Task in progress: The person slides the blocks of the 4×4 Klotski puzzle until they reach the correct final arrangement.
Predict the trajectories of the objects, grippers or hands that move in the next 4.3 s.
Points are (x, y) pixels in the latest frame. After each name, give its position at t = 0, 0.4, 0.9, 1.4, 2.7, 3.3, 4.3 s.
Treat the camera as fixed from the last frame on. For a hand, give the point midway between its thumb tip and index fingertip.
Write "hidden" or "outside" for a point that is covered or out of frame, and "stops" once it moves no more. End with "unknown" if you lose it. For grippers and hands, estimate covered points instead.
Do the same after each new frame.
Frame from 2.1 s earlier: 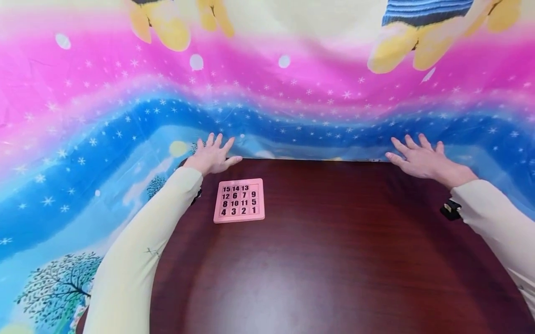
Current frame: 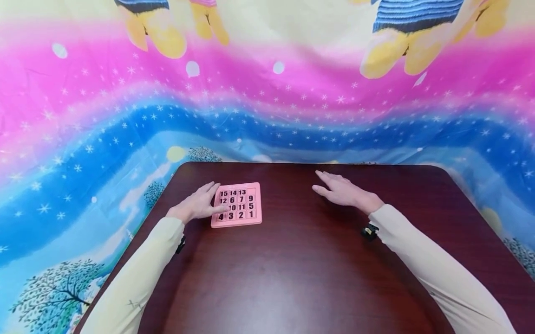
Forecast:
pink 4x4 sliding number puzzle: (237, 204) (237, 205) (244, 206) (259, 207) (306, 232) (310, 238) (311, 238)
left hand: (225, 195) (225, 205) (234, 208) (249, 210) (292, 232) unknown
right hand: (319, 179) (305, 191) (303, 198) (308, 203) (327, 237) (332, 247) (322, 240)

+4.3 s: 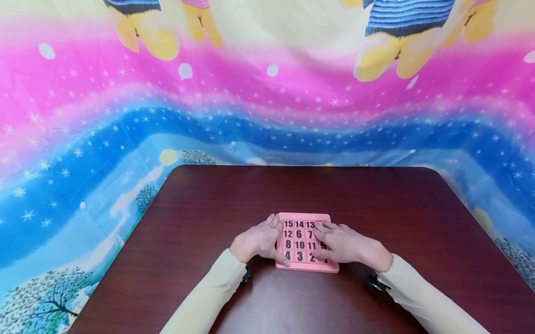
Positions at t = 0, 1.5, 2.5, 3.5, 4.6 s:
right hand: (317, 243) (326, 244) (329, 265) (328, 261) (325, 272)

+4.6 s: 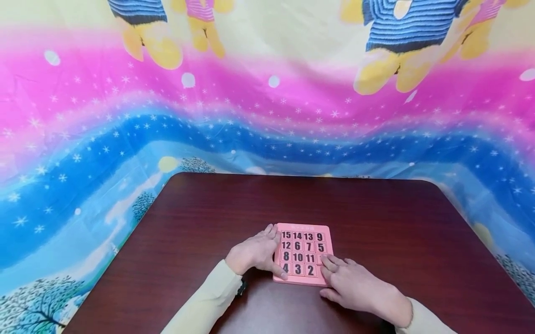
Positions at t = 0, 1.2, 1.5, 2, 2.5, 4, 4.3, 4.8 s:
right hand: (324, 284) (315, 289) (324, 289) (304, 287) (296, 287) (297, 288) (296, 288) (307, 288)

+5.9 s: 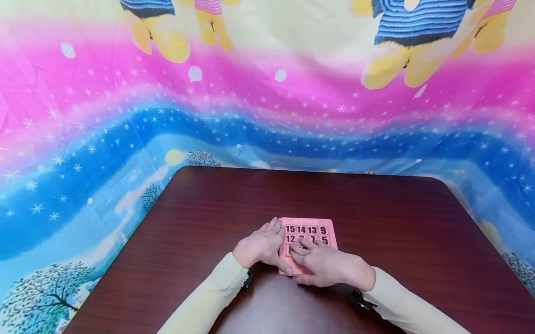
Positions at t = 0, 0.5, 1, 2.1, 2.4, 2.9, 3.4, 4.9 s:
right hand: (295, 267) (297, 276) (295, 256) (296, 260) (293, 249) (293, 240) (293, 244) unknown

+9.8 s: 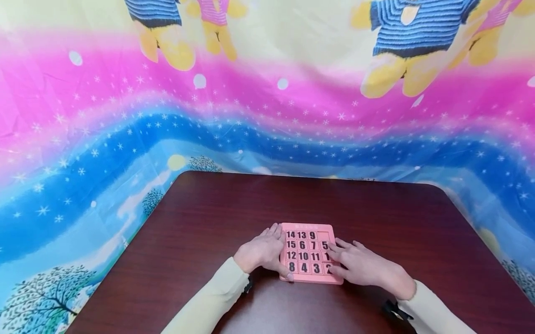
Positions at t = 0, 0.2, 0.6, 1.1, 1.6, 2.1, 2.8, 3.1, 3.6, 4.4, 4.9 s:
right hand: (331, 262) (331, 262) (330, 261) (331, 260) (328, 254) (331, 259) (332, 273) (331, 269) (330, 267) (327, 261) (331, 285)

